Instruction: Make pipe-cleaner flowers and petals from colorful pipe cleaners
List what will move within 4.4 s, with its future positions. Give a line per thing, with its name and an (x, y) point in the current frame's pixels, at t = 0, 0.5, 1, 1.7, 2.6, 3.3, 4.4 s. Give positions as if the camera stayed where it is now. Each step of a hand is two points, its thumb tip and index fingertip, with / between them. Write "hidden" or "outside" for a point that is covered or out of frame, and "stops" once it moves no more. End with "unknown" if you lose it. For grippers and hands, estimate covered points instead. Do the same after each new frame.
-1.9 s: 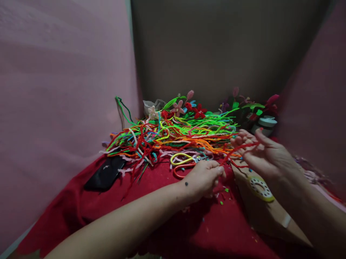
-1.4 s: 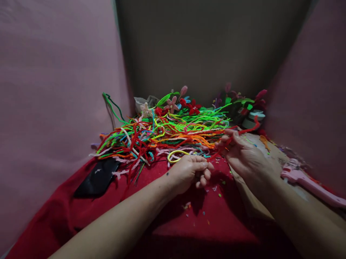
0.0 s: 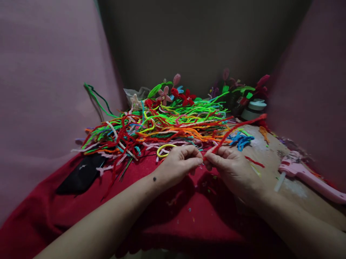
red pipe cleaner: (219, 145) (218, 149) (219, 142) (212, 139) (213, 140) (228, 135) (214, 130)
left hand: (204, 161)/(203, 165) (202, 166)/(200, 169) (195, 150)/(191, 150) (190, 138)/(192, 139) (187, 138)/(192, 139) (193, 140)/(199, 142) (219, 127)/(211, 125)
right hand: (206, 154)/(208, 161) (205, 156)/(205, 161) (226, 135)/(227, 136) (241, 129)/(240, 129) (246, 128)/(247, 128) (235, 136)/(233, 133) (221, 140)/(221, 142)

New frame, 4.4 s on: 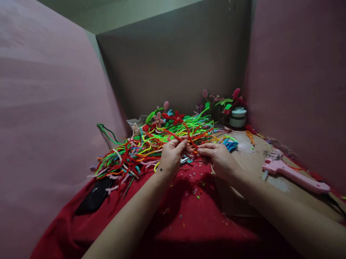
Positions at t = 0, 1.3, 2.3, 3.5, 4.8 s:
red pipe cleaner: (190, 143) (187, 152) (189, 156) (192, 159) (195, 160)
left hand: (191, 141)/(189, 139) (189, 145)/(187, 152) (194, 152)/(189, 158) (193, 163)/(194, 169) (195, 164)/(191, 168)
right hand: (196, 151)/(198, 152) (191, 159)/(191, 160) (192, 161)/(193, 166) (194, 165)/(199, 170) (196, 166)/(198, 174)

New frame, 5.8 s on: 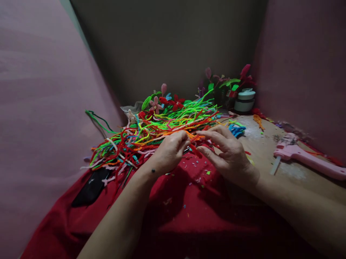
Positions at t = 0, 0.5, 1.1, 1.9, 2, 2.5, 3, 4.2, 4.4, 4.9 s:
red pipe cleaner: (194, 149) (194, 152) (196, 153) (199, 156) (199, 153) (198, 153) (196, 159) (208, 149) (207, 145) (203, 146)
left hand: (190, 142)/(187, 148) (194, 146)/(192, 152) (195, 144)/(193, 150) (198, 147)/(196, 148) (199, 146)/(197, 148) (199, 147)/(200, 149) (195, 150)/(196, 154) (207, 152)/(210, 154) (204, 149)/(206, 151) (198, 153)/(202, 155)
right hand: (198, 148)/(195, 136) (196, 153)/(198, 160) (195, 151)/(196, 158) (195, 156)/(195, 159) (195, 155)/(196, 159) (193, 156)/(198, 162) (192, 159)/(197, 166) (204, 143)/(207, 144) (203, 145)/(208, 144) (201, 152)/(210, 150)

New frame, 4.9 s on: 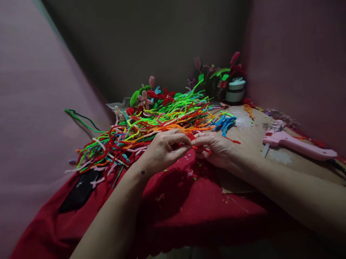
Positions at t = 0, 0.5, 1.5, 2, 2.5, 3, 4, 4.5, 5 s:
left hand: (188, 147)/(192, 149) (189, 150)/(189, 155) (197, 147)/(195, 147) (196, 146)/(198, 144) (193, 138)/(196, 135) (190, 143)/(186, 150) (200, 146)/(194, 140) stops
right hand: (191, 145)/(199, 142) (191, 151)/(194, 146) (189, 141)/(192, 139) (190, 141)/(192, 140) (195, 139)/(199, 136) (193, 143)/(198, 143) (190, 143)/(195, 145) (191, 141)/(195, 142) (191, 137)/(197, 139)

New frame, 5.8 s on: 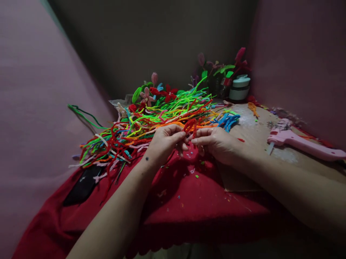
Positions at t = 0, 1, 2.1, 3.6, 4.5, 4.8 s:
red pipe cleaner: (190, 130) (192, 130) (196, 142) (196, 138) (193, 138) (190, 140)
left hand: (190, 135)/(188, 137) (193, 141)/(193, 136) (190, 149)/(192, 149) (198, 144)/(192, 151) (193, 138)/(195, 136) (190, 135)/(191, 138)
right hand: (191, 141)/(196, 142) (198, 135)/(195, 139) (194, 130)/(197, 138) (195, 128)/(198, 135) (190, 142)/(194, 150) (187, 145)/(190, 155)

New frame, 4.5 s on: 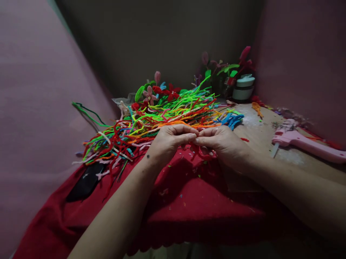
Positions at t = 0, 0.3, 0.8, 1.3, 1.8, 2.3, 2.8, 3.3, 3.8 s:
red pipe cleaner: (197, 137) (193, 139) (194, 139) (195, 139) (194, 140) (191, 141) (191, 142) (192, 145) (193, 145)
left hand: (197, 137)/(199, 135) (194, 134)/(195, 137) (194, 135)/(192, 139) (196, 137)/(192, 142) (195, 137)/(190, 145) (195, 136)/(189, 142) (193, 143)/(194, 138) (191, 146)/(193, 146) (192, 147)/(194, 149)
right hand: (194, 141)/(197, 148) (191, 144)/(194, 154) (193, 141)/(193, 155) (196, 144)/(194, 150) (196, 145)/(195, 150) (193, 147)/(193, 154) (195, 147)/(194, 155) (196, 150)/(199, 159) (196, 151)/(197, 159)

